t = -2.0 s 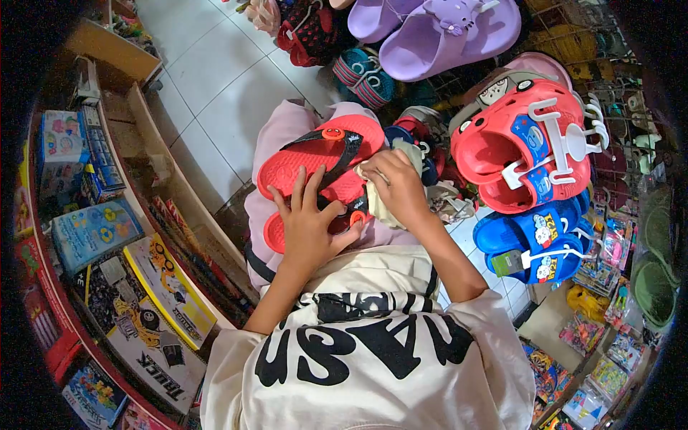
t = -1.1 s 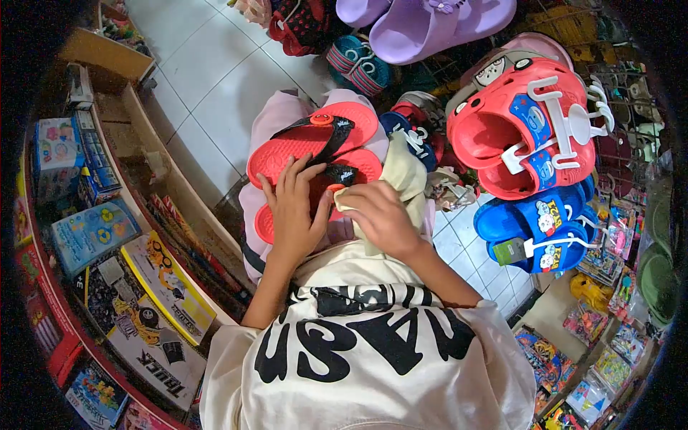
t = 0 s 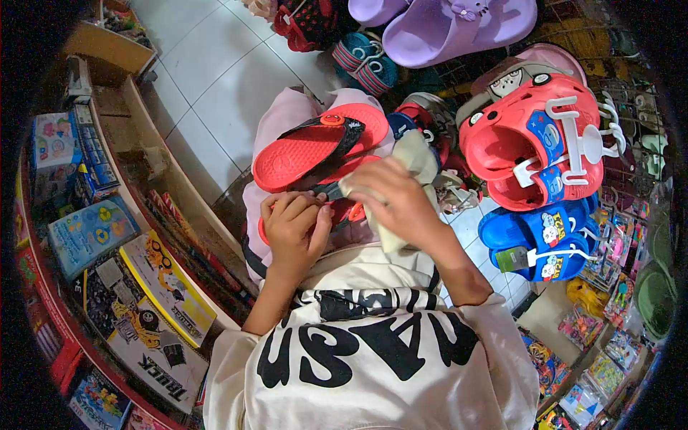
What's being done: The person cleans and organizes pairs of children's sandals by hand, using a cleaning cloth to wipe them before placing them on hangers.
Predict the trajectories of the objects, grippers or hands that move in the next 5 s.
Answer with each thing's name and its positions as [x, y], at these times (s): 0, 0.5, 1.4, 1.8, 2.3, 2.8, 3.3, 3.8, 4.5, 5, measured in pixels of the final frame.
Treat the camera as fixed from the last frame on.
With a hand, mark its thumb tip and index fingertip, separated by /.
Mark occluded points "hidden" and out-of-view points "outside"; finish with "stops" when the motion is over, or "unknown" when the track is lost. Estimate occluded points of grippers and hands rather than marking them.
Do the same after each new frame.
red flip-flop with black strap: [320, 144] [320, 144] [320, 144] [315, 147] [315, 153] [313, 149] [335, 141] [371, 147] [311, 190] [356, 230]
red flip-flop with black strap: [330, 201] [311, 212] [328, 212] [328, 212] [328, 212] [328, 212] [328, 212] [335, 215] [347, 120] [316, 149]
pale yellow cleaning cloth: [406, 177] [393, 164] [401, 184] [374, 167] [375, 150] [390, 158] [458, 237] [458, 238] [450, 232] [449, 227]
left hand: [327, 209]/[322, 205] [301, 211]/[293, 204] [286, 210]/[287, 192] [303, 174]/[292, 164] [305, 180]/[281, 146] [305, 181]/[278, 145] [322, 203]/[342, 148] [341, 200]/[396, 175] [321, 105]/[322, 94] [308, 156]/[325, 170]
right hand: [362, 191]/[357, 180] [325, 191]/[319, 179] [378, 153]/[376, 142] [343, 143]/[336, 133] [355, 117]/[354, 102] [367, 110]/[369, 102] [470, 225]/[476, 206] [468, 223]/[471, 206] [446, 207]/[449, 187] [442, 201]/[445, 179]

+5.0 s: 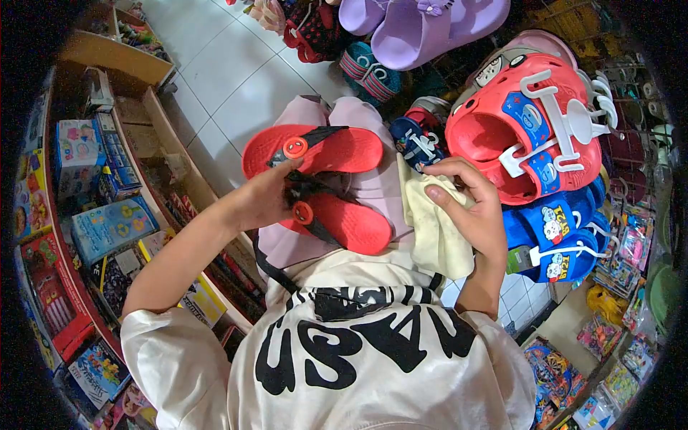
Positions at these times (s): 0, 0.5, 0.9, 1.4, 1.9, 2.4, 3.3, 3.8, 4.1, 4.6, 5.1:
red flip-flop with black strap: [335, 220] [325, 213] [325, 213] [325, 213] [325, 213] [325, 213] [325, 213] [325, 213] [325, 213] [325, 213] [320, 220]
red flip-flop with black strap: [313, 152] [313, 146] [324, 149] [328, 148] [322, 148] [325, 151] [324, 152] [329, 148] [333, 146] [336, 145] [318, 148]
pale yellow cleaning cloth: [433, 220] [385, 163] [383, 169] [392, 171] [380, 165] [371, 160] [374, 149] [414, 170] [380, 158] [405, 169] [392, 219]
left hand: [303, 157]/[322, 171] [315, 159]/[295, 121] [324, 171]/[305, 128] [320, 161]/[309, 128] [318, 162]/[319, 135] [322, 167]/[323, 136] [328, 178]/[307, 128] [325, 176]/[306, 131] [324, 141]/[318, 115] [326, 151]/[316, 121] [335, 237]/[319, 194]
right hand: [426, 194]/[428, 173] [342, 146]/[336, 132] [376, 153]/[353, 144] [391, 155]/[370, 145] [351, 168]/[338, 155] [366, 148]/[346, 138] [379, 134]/[356, 118] [414, 143]/[403, 130] [371, 168]/[366, 150] [406, 161]/[405, 147] [362, 233]/[341, 221]

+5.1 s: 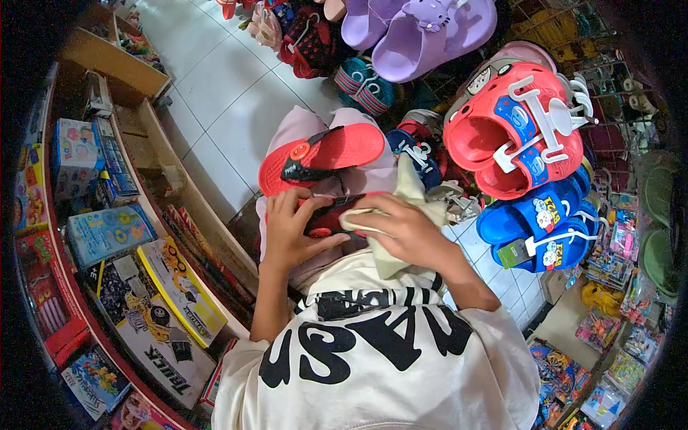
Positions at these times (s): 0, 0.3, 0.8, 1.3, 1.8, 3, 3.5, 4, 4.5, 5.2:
red flip-flop with black strap: [331, 218] [326, 221] [333, 214] [338, 217] [343, 214] [342, 201] [341, 195] [340, 194] [330, 197] [326, 189]
red flip-flop with black strap: [321, 157] [321, 157] [321, 157] [321, 157] [321, 157] [321, 157] [321, 157] [321, 157] [321, 157] [326, 139]
pale yellow cleaning cloth: [400, 215] [404, 205] [410, 200] [437, 198] [405, 214] [421, 208] [426, 225] [367, 247] [346, 239] [346, 239]
white plastic sandal hanger: [546, 118] [546, 118] [546, 118] [546, 118] [546, 118] [546, 118] [546, 118] [546, 118] [547, 114] [557, 168]
left hand: [343, 238]/[327, 196] [346, 243]/[328, 190] [324, 229]/[323, 195] [325, 224]/[321, 190] [322, 208]/[317, 182] [335, 209]/[313, 201] [333, 215]/[311, 210] [333, 214]/[320, 201] [301, 200]/[276, 186] [285, 183]/[294, 136]
right hand: [371, 230]/[352, 218] [355, 229]/[337, 217] [360, 237]/[339, 233] [392, 226]/[373, 221] [404, 208]/[393, 189] [427, 200]/[419, 190] [425, 204]/[418, 193] [434, 213]/[435, 191] [584, 124]/[589, 110] [592, 177]/[601, 158]

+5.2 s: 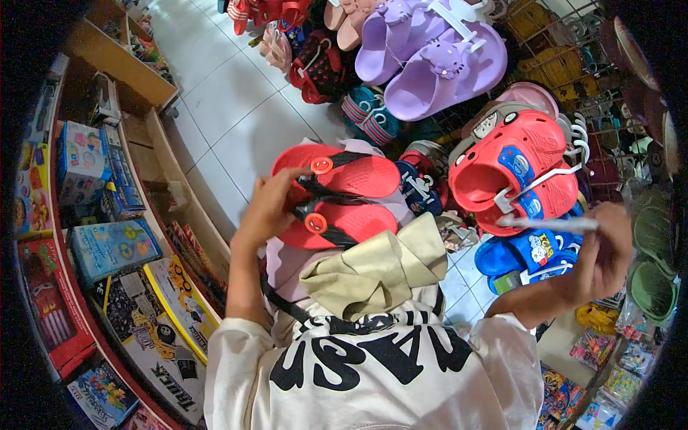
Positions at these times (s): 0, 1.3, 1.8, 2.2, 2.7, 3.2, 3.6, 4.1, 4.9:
red flip-flop with black strap: [337, 224] [296, 217] [306, 206] [300, 204] [290, 193] [294, 196] [291, 200] [291, 200] [295, 206]
red flip-flop with black strap: [337, 173] [366, 223] [366, 223] [366, 223] [366, 223] [366, 223] [366, 223] [366, 223] [360, 184]
white plastic sandal hanger: [550, 225] [331, 176] [337, 174] [332, 171] [330, 172] [331, 160] [324, 159] [324, 166] [312, 161]
left hand: [296, 214]/[308, 171] [308, 208]/[288, 184] [315, 203]/[299, 176] [314, 204]/[297, 176] [303, 200]/[284, 173] [307, 202]/[289, 175] [282, 150]/[274, 137] [326, 123]/[330, 129] [314, 121]/[315, 122]
right hand: [581, 228]/[591, 212] [325, 149]/[321, 142] [342, 145]/[338, 136] [335, 142]/[331, 132] [332, 142]/[327, 133] [338, 128]/[333, 120] [331, 129]/[326, 120] [344, 155]/[345, 135] [373, 186]/[372, 159]

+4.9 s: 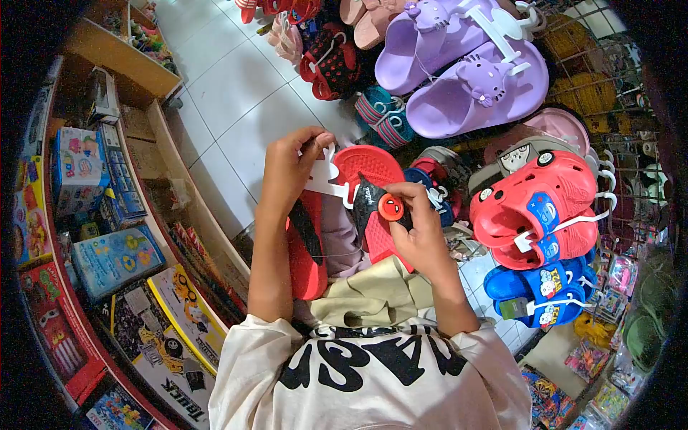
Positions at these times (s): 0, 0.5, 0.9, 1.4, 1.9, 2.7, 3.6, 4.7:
red flip-flop with black strap: [306, 239] [306, 233] [302, 217] [271, 54] [298, 52] [311, 54] hidden hidden
red flip-flop with black strap: [374, 202] [373, 200] [383, 228] [353, 148] [355, 133] [357, 133] [357, 41] hidden
white plastic sandal hanger: [324, 177] [324, 164] [347, 146] [326, 67] [345, 68] [349, 68] outside hidden
left hand: [328, 138]/[329, 137] [318, 125]/[317, 121] [353, 117]/[352, 106] [283, 116]/[265, 103] [341, 158]/[329, 146] [340, 151]/[331, 143] outside unknown
right hand: [390, 215]/[392, 188] [379, 223]/[383, 190] [344, 164]/[358, 150] [339, 76]/[345, 68] [357, 79]/[366, 69] [362, 80]/[371, 74] outside unknown

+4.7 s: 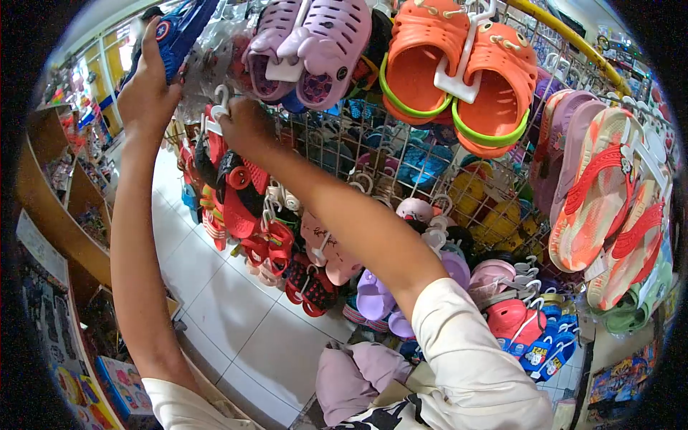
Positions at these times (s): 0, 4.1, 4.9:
red flip-flop with black strap: [241, 190] [255, 91] [255, 91]

